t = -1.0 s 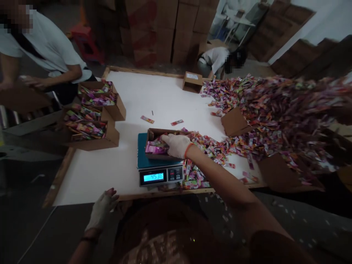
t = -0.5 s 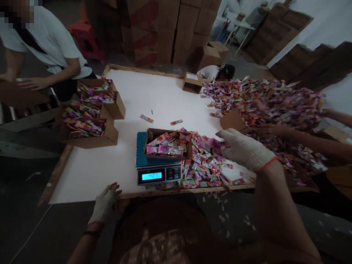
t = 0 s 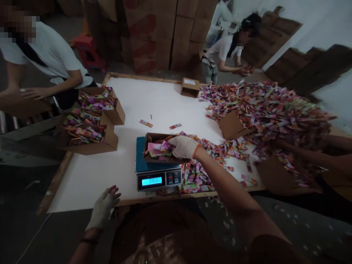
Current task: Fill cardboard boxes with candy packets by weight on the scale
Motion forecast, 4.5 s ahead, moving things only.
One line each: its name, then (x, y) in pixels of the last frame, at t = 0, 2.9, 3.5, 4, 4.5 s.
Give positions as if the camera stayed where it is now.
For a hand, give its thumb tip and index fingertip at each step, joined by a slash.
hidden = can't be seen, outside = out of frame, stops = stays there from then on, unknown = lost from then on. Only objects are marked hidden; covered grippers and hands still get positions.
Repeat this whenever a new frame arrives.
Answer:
open cardboard box of candy packets: (233, 125) hidden (209, 125) (161, 152) (163, 150)

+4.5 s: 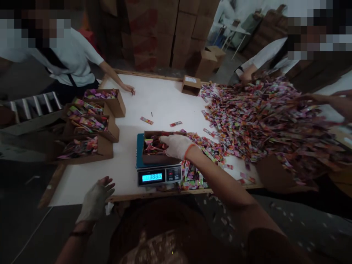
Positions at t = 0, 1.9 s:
left hand: (108, 182)/(107, 178) (115, 191)/(111, 185)
right hand: (164, 150)/(159, 145) (208, 131)/(219, 142)

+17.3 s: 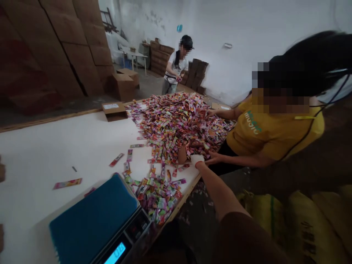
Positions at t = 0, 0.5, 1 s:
open cardboard box of candy packets: (188, 153) (145, 165) (92, 219)
right hand: (187, 161)/(189, 157) (155, 177)/(151, 175) (110, 230)/(97, 234)

